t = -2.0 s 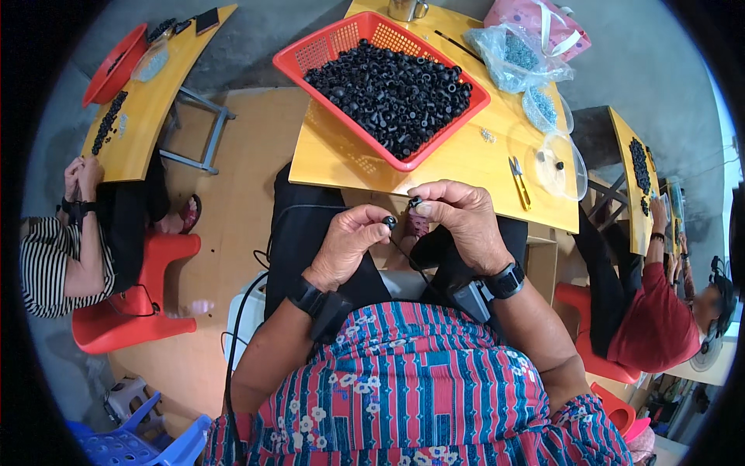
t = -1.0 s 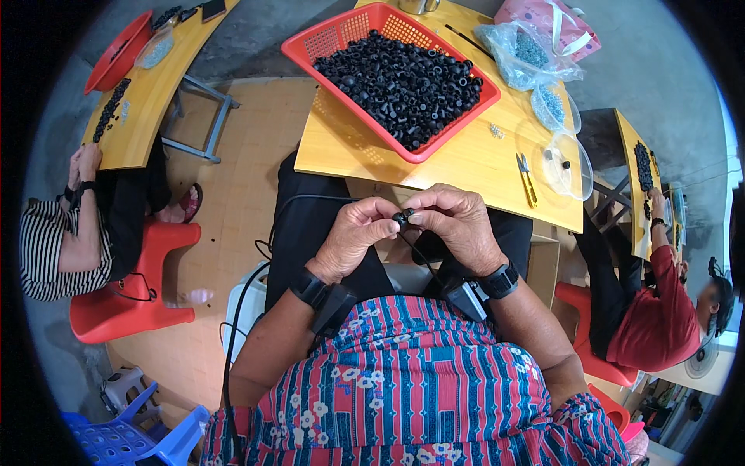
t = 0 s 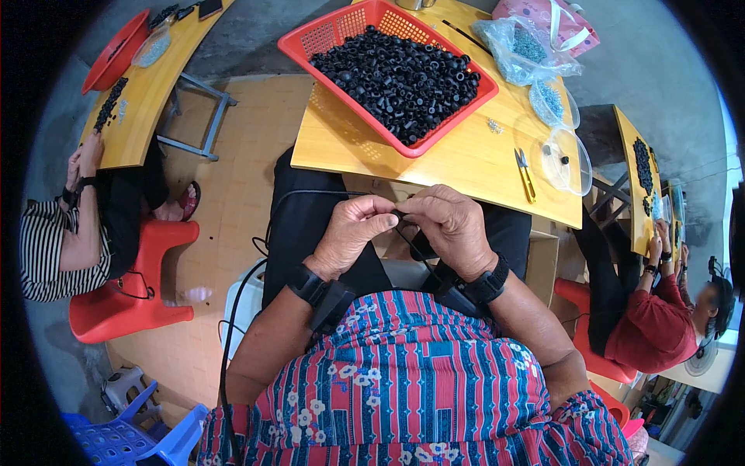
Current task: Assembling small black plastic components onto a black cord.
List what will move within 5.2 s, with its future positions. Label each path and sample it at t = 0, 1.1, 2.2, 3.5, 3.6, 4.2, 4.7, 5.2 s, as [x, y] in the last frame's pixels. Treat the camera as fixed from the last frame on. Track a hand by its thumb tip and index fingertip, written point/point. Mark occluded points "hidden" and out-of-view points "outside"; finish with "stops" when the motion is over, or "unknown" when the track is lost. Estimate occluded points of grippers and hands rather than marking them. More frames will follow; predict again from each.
black plastic round cap: [397, 216] [396, 215] [396, 212] [397, 214] [397, 213] [394, 213] [475, 166] hidden
left hand: [394, 219]/[396, 211] [395, 219]/[397, 211] [395, 217]/[398, 210] [400, 224]/[399, 205] [400, 223]/[403, 199] [398, 216]/[403, 198] [389, 208]/[394, 186] [394, 217]/[400, 195]
right hand: [410, 219]/[405, 206] [409, 212]/[401, 204] [411, 208]/[400, 202] [408, 208]/[404, 220] [406, 207]/[400, 217] [399, 214]/[392, 211] [474, 171]/[479, 165] [568, 149]/[573, 147]

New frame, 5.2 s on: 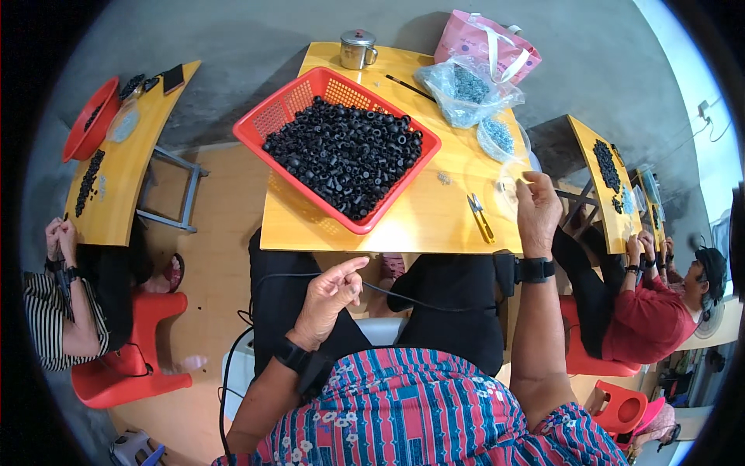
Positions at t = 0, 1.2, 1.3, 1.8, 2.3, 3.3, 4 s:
black plastic round cap: hidden hidden hidden [394, 165] [359, 276] stops
left hand: [359, 284]/[364, 261] [361, 278]/[367, 256] [361, 278]/[367, 255] [356, 275]/[364, 257] [350, 280]/[355, 270] stops
right hand: [519, 183]/[524, 178] [398, 160]/[400, 146] [398, 159]/[399, 146] [394, 178]/[398, 159] [369, 284]/[360, 266] [451, 197]/[456, 182] [451, 208]/[456, 193]

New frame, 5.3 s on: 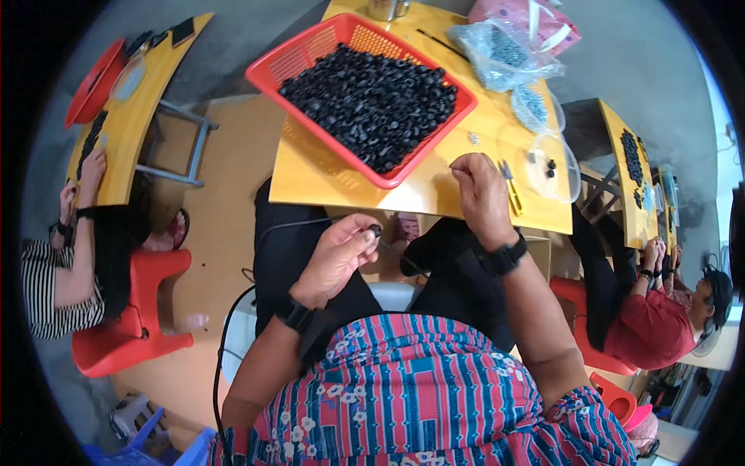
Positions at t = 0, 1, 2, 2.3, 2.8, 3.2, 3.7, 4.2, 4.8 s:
black plastic insert: hidden hidden hidden hidden hidden hidden [404, 151] [415, 154] [394, 227]
left hand: [368, 235]/[375, 229] [382, 242]/[384, 236] [375, 237]/[379, 229] [380, 235]/[384, 228] [377, 233]/[381, 226] [373, 234]/[376, 224] stops
right hand: [460, 176]/[460, 172] [398, 239]/[399, 228] [412, 149]/[407, 138] [395, 156]/[397, 145] [395, 148]/[396, 145] [412, 154]/[407, 136] [411, 159]/[403, 141] [419, 166]/[409, 155] [405, 225]/[392, 220]

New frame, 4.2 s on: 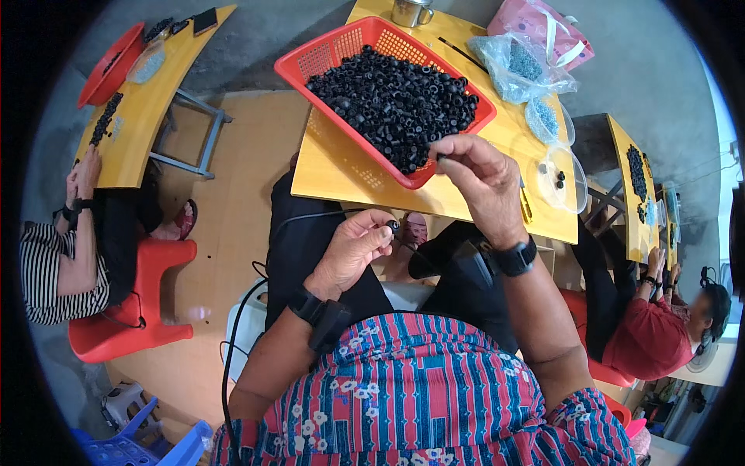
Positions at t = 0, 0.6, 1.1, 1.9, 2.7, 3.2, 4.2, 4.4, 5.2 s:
black plastic insert: [440, 157] [413, 227] [408, 229] [405, 231] [404, 233] [399, 230] [400, 231] [401, 233] hidden
left hand: [387, 229]/[392, 222] [388, 234]/[394, 226] [390, 234]/[395, 226] [392, 236]/[395, 227] [393, 237]/[398, 228] [389, 232]/[396, 226] [392, 234]/[396, 226] [393, 237]/[396, 225] [398, 244]/[399, 230]
right hand: [442, 169]/[435, 157] [424, 226]/[411, 220] [419, 226]/[408, 223] [414, 227]/[406, 224] [410, 227]/[407, 225] [407, 228]/[404, 228] [410, 225]/[404, 230] [412, 227]/[399, 238] [413, 232]/[399, 238]

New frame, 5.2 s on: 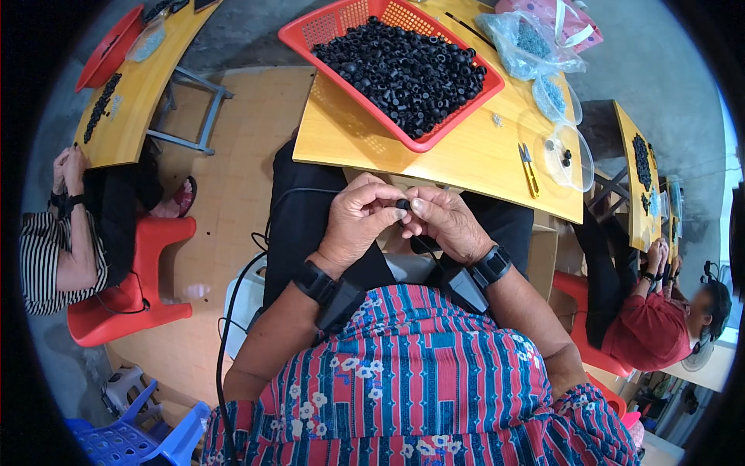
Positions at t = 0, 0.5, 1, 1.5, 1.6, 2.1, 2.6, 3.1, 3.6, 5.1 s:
left hand: [401, 213]/[403, 198] [403, 211]/[402, 199] [406, 216]/[405, 201] [404, 215]/[408, 203] [403, 214]/[408, 203] [402, 212]/[406, 201] [406, 214]/[409, 187] [409, 218]/[412, 190] [389, 200]/[408, 188] [408, 214]/[411, 189]
right hand: [418, 200]/[403, 206] [415, 194]/[401, 211] [418, 193]/[404, 211] [421, 189]/[405, 209] [421, 190]/[406, 209] [419, 191]/[408, 213] [409, 203]/[402, 211] [407, 209]/[400, 204] [401, 219]/[403, 203] [401, 215]/[399, 198]

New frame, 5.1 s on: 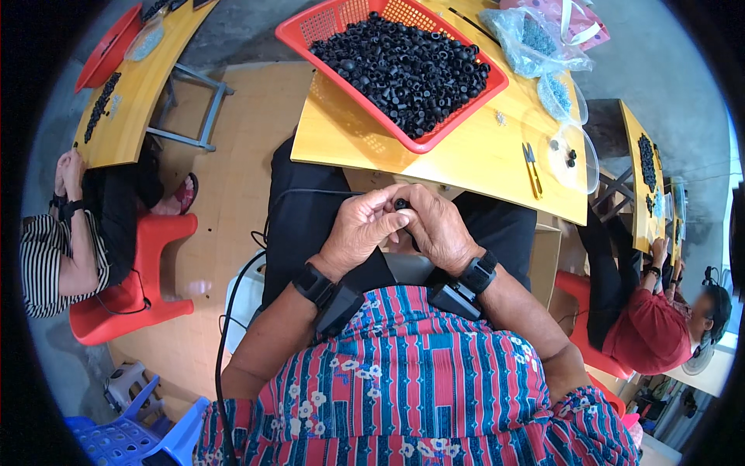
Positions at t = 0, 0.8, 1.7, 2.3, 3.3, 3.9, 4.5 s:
black plastic round cap: [400, 205] [466, 172] [579, 169] stops
black plastic round cap: hidden hidden hidden hidden [434, 113] [443, 125] [407, 200]
left hand: [407, 216]/[411, 190] [384, 193]/[393, 178] [394, 202]/[401, 184] [400, 201]/[408, 184] [399, 201]/[408, 184] [393, 199]/[401, 185] [397, 206]/[404, 186]
right hand: [401, 217]/[398, 199] [485, 165]/[463, 170] [494, 98]/[489, 86] [458, 110]/[463, 90] [442, 120]/[441, 109] [451, 139]/[447, 129] [424, 196]/[412, 204]

